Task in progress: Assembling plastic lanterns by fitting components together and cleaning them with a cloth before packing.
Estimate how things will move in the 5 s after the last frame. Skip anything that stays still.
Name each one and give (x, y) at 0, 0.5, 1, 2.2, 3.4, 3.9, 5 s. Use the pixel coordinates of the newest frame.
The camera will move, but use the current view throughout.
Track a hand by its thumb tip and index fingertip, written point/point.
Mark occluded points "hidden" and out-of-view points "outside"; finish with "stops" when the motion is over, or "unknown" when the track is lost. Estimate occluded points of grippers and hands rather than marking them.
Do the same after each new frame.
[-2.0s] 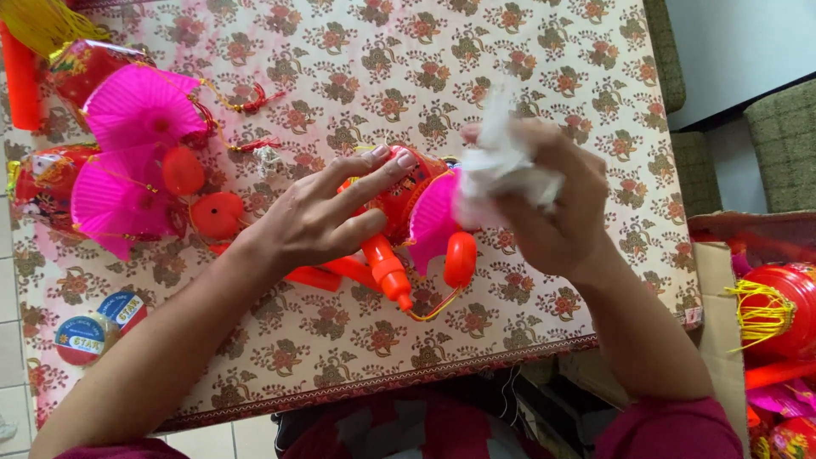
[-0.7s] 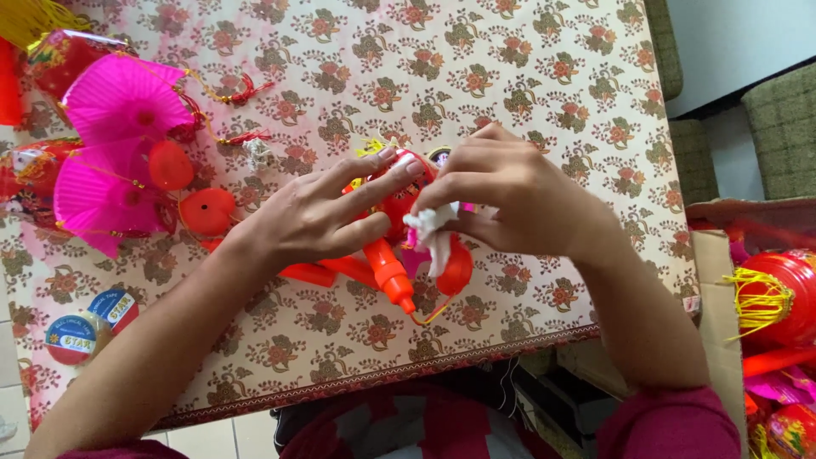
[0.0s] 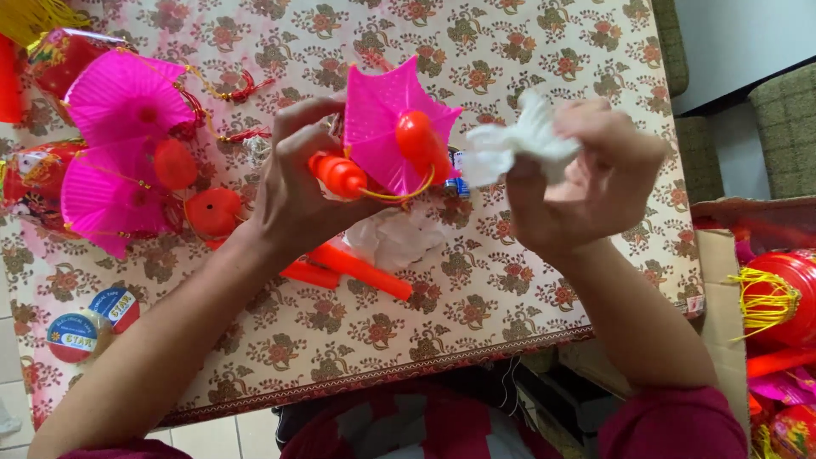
red lantern with pink roof: (393, 138) (392, 155) (348, 111) (445, 75) (419, 64) (424, 73) (439, 68)
white wiping cloth: (520, 143) (446, 171) (460, 133) hidden hidden hidden (617, 171)
left hand: (400, 197)/(334, 133) (407, 215)/(347, 126) (381, 169)/(281, 68) (267, 92)/(298, 104) (294, 105)/(291, 76) (388, 170)/(358, 150) (302, 110)/(303, 61)
right hand: (524, 143)/(563, 132) (418, 186)/(450, 172) (486, 116)/(488, 119) (445, 126)/(510, 36) (452, 116)/(444, 104) (420, 175)/(428, 142) (425, 128)/(481, 27)

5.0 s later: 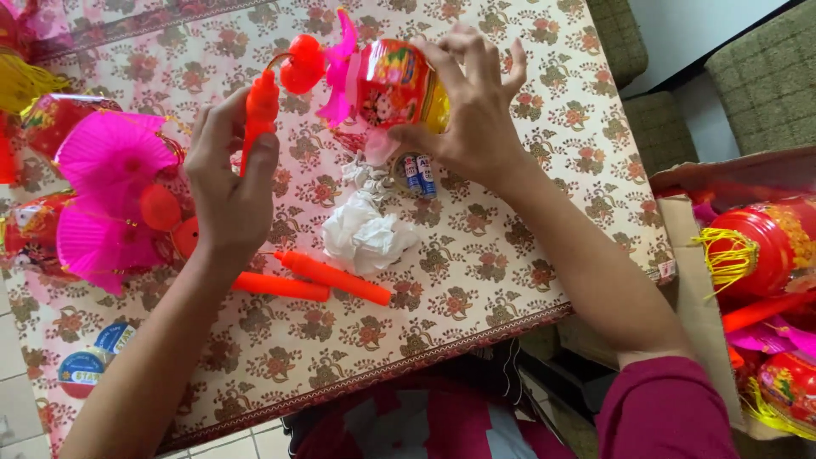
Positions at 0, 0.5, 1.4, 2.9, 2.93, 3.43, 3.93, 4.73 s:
red lantern with pink roof: (385, 83) (524, 33) outside hidden hidden hidden hidden hidden
red lantern with pink roof: (96, 140) (96, 140) (96, 140) (96, 140) (96, 140) (266, 22) (309, 115) (419, 148)
orange lantern handle tube: (281, 287) (281, 287) (281, 287) (281, 287) (281, 287) (281, 287) (281, 287) (298, 340)
left hand: (266, 136)/(260, 93) (368, 111)/(344, 69) outside (394, 153)/(402, 79) (383, 131)/(388, 62) (269, 101)/outside (216, 151)/(214, 147) (306, 258)/(297, 242)
right hand: (382, 138)/(420, 42) (474, 109)/(624, 30) outside (463, 202)/(474, 176) (457, 200)/(468, 182) (352, 245)/(368, 230) (337, 208)/(361, 187) (510, 137)/(439, 95)

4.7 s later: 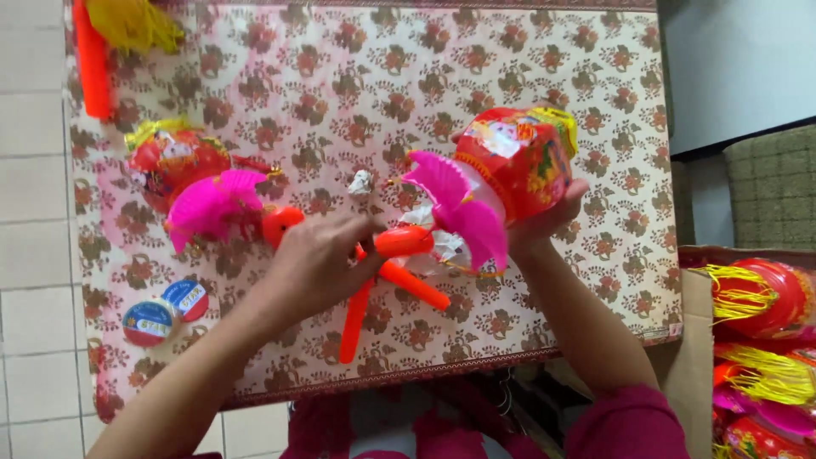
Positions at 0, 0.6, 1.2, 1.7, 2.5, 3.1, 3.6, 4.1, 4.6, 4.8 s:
red lantern with pink roof: (497, 176) (525, 104) (493, 121) (482, 119) stops
orange lantern handle tube: (356, 316) (339, 195) (367, 215) (378, 237) (382, 234) (375, 237) (378, 237) (386, 237) (382, 239) (382, 249)
left hand: (384, 248)/(378, 232) (353, 224)/(349, 169) (377, 227)/(370, 199) (376, 230)/(386, 218) (388, 247)/(372, 219) (366, 255)/(354, 227) (384, 257)/(368, 226) (390, 248)/(390, 217) (386, 250)/(389, 225) (384, 253)/(392, 234)
right hand: (584, 189)/(529, 138) (578, 97)/(561, 69) (534, 105)/(549, 85) (426, 228)/(426, 187) (424, 244)/(435, 218) (414, 237)/(433, 216) (412, 228)/(428, 216) (419, 217)/(424, 216) (417, 194)/(428, 186) (441, 180)/(449, 161)

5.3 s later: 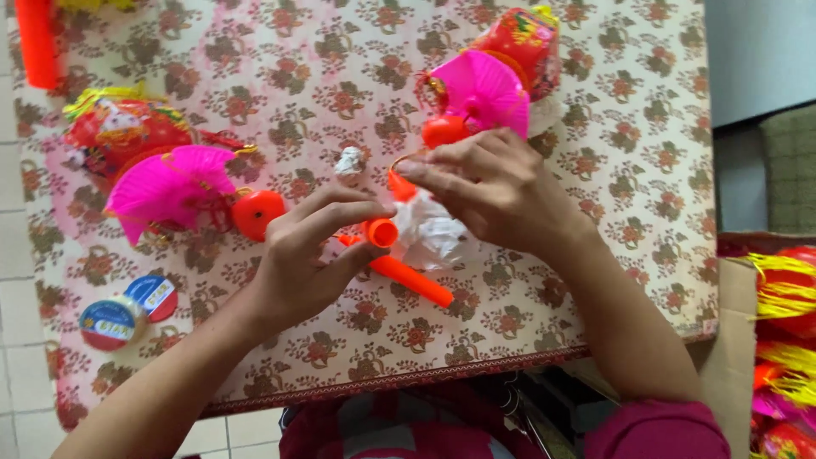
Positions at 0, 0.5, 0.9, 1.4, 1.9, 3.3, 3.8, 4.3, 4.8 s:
orange lantern handle tube: (379, 231) (398, 242) (396, 243) (382, 237) (386, 246) (389, 239) (313, 253) (367, 265) (335, 252)
blue AA battery: hidden (502, 190) (495, 182) (420, 269) (411, 260) hidden hidden hidden hidden
blue AA battery: hidden (508, 185) (508, 185) (508, 185) (508, 185) (423, 244) (322, 255) (386, 274) (359, 247)
left hand: (388, 243)/(386, 211) (399, 256)/(408, 216) (397, 254)/(408, 219) (394, 243)/(391, 223) (391, 248)/(403, 229) (393, 249)/(401, 216) (316, 262)/(361, 246) (389, 275)/(390, 251) (350, 267)/(374, 223)
right hand: (436, 181)/(417, 168) (499, 227)/(502, 178) (481, 190)/(491, 173) (422, 286)/(437, 272) (403, 280)/(409, 234) (432, 263)/(443, 257) (397, 280)/(389, 237) (391, 261)/(391, 230) (411, 236)/(412, 219)

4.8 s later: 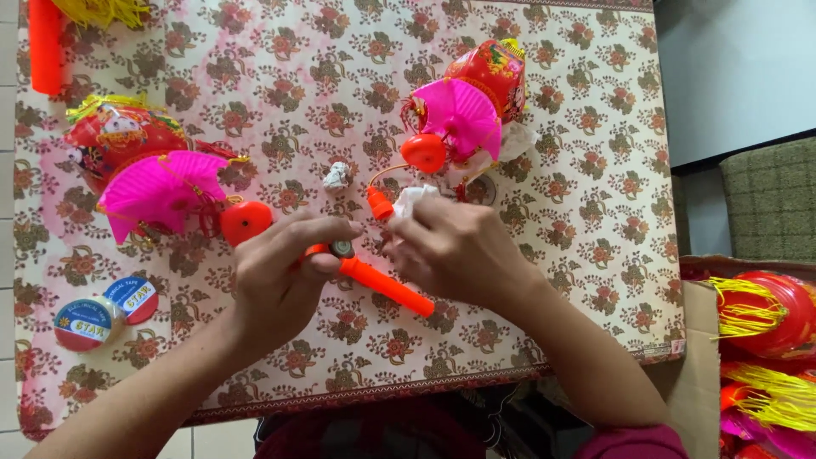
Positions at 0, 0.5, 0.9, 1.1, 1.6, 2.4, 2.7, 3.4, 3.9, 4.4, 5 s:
orange lantern handle tube: (319, 251) (325, 228) (356, 247) (357, 248) (358, 243) (344, 229) (361, 225) (354, 229) (362, 229) (364, 232) (354, 224)
blue AA battery: (342, 249) (349, 211) (375, 241) (375, 241) (379, 235) (372, 222) hidden hidden hidden hidden hidden
left hand: (331, 263)/(357, 227) (343, 230)/(357, 192) (373, 254)/(378, 229) (368, 254)/(375, 229) (371, 250)/(377, 220) (372, 246)/(356, 212) (362, 240)/(366, 197) (359, 232)/(375, 209) (353, 238)/(362, 212) (348, 238)/(358, 215) (363, 233)/(356, 209)
right hand: (393, 247)/(395, 231) (383, 233)/(378, 230) (389, 224)/(374, 206) (385, 237)/(378, 210) (396, 226)/(388, 188) (392, 217)/(394, 210) (388, 219)/(389, 216) (393, 222)/(400, 210) (404, 224)/(412, 205) (407, 216)/(404, 219) (397, 228)/(402, 215)

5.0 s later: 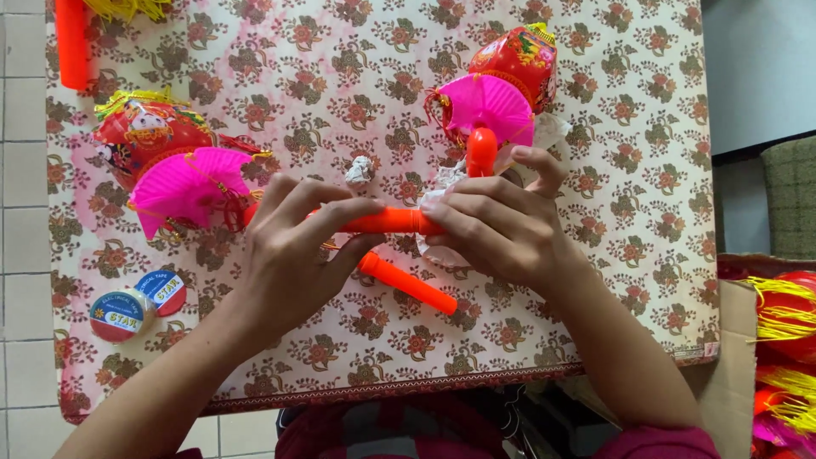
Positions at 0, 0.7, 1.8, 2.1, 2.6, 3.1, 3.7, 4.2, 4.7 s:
orange lantern handle tube: (376, 222) (381, 217) (384, 223) (371, 232) (383, 224) (373, 235) (382, 247) (391, 246) (381, 233)
left hand: (384, 231)/(378, 206) (379, 227)/(381, 194) (387, 225)/(380, 208) (375, 248)/(358, 222) (379, 235)/(384, 183) (390, 239)/(374, 202) (404, 260)/(393, 228) (403, 242)/(396, 223) (380, 238)/(399, 212)
right hand: (419, 226)/(425, 214) (418, 217)/(424, 215) (412, 225)/(418, 220) (418, 228)/(419, 240) (417, 227)/(420, 230) (411, 231)/(408, 233) (404, 248)/(408, 242) (408, 248)/(411, 241) (509, 134)/(514, 70)

